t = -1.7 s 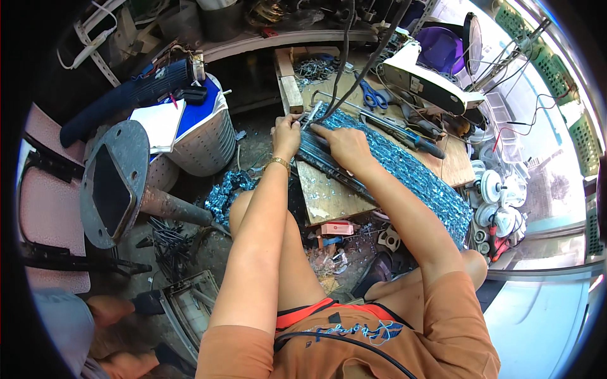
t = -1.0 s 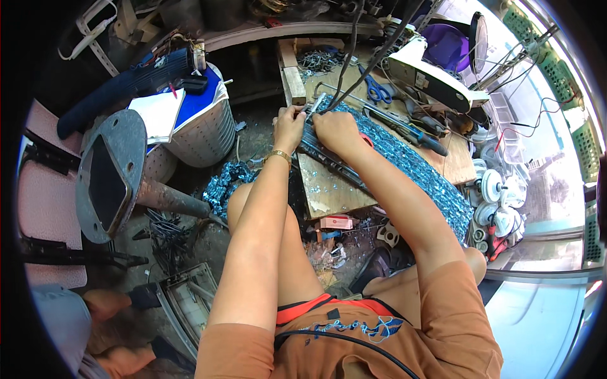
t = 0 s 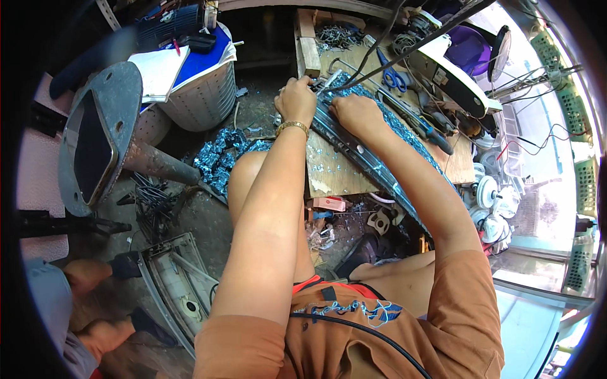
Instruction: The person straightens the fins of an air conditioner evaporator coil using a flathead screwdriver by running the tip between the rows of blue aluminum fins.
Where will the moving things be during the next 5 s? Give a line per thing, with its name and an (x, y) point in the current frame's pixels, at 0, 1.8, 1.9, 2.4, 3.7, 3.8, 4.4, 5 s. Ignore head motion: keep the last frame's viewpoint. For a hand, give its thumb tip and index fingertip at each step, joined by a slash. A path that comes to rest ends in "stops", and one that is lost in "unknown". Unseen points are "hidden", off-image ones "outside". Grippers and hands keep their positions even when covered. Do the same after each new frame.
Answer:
red-handled utility knife: hidden (382, 132) (367, 124) (363, 122) (398, 162) (407, 171) (414, 177) (406, 175)
right hand: (331, 112)/(338, 113) (349, 115)/(356, 117) (337, 108)/(343, 109) (331, 108)/(334, 109) (369, 149)/(370, 149) (377, 159)/(378, 158) (386, 160)/(391, 158) (378, 160)/(378, 157)

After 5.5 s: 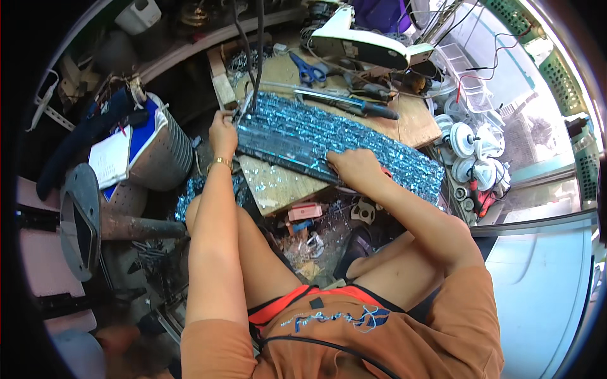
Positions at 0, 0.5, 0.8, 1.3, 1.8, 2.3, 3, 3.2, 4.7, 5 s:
long flathead screwdriver with dark handle: (349, 101) (349, 101) (349, 101) (359, 101) (314, 142) (301, 146) (310, 152) stops
red-handled utility knife: (367, 167) (336, 102) (336, 112) stops
left hand: (226, 119)/(230, 114) (228, 118)/(231, 115) (229, 116)/(232, 115) (248, 132)/(241, 121) (313, 183)/(325, 137) stops
right hand: (333, 164)/(335, 162) (329, 94)/(325, 86) (367, 115)/(365, 101) (377, 131)/(376, 111) (344, 157)/(327, 141) (335, 167)/(317, 151) (343, 176)/(326, 158) (342, 179)/(326, 161) (341, 174)/(328, 155) (339, 181)/(325, 161)

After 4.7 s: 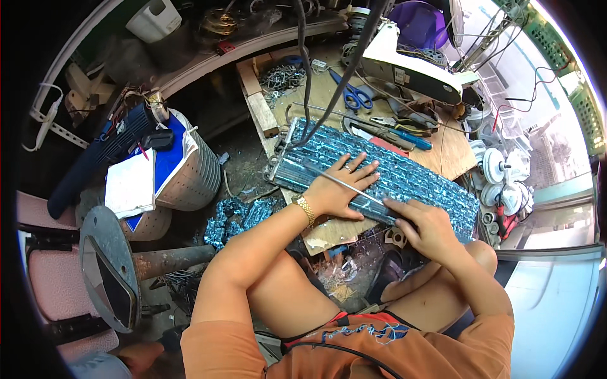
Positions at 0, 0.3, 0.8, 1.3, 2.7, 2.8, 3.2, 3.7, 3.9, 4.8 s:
long flathead screwdriver with dark handle: (367, 196) (362, 198) (349, 201) (360, 200) (345, 195) (344, 196) (353, 187) (371, 194) (365, 194) (354, 192)
right hand: (397, 222)/(385, 203) (393, 229)/(381, 208) (376, 232)/(368, 211) (389, 220)/(376, 203) (380, 217)/(368, 204) (380, 218)/(367, 206) (383, 204)/(370, 191) (400, 210)/(387, 201) (393, 212)/(382, 201) (385, 213)/(373, 203)

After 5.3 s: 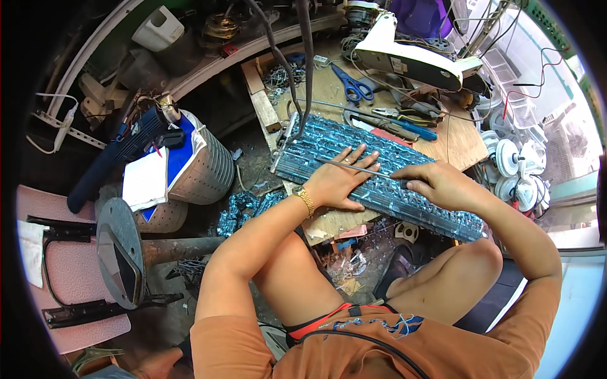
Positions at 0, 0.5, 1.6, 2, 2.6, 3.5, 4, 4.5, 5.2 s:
long flathead screwdriver with dark handle: (374, 172) (376, 175) (370, 175) (372, 172) (377, 176) (438, 143) (408, 193) (387, 193) (390, 185)
right hand: (407, 188)/(395, 179) (406, 192)/(394, 180) (406, 195)/(392, 182) (407, 188)/(393, 177) (396, 186)/(388, 172) (454, 185)/(454, 167) (436, 220)/(428, 195) (415, 213)/(402, 196) (421, 208)/(411, 193)

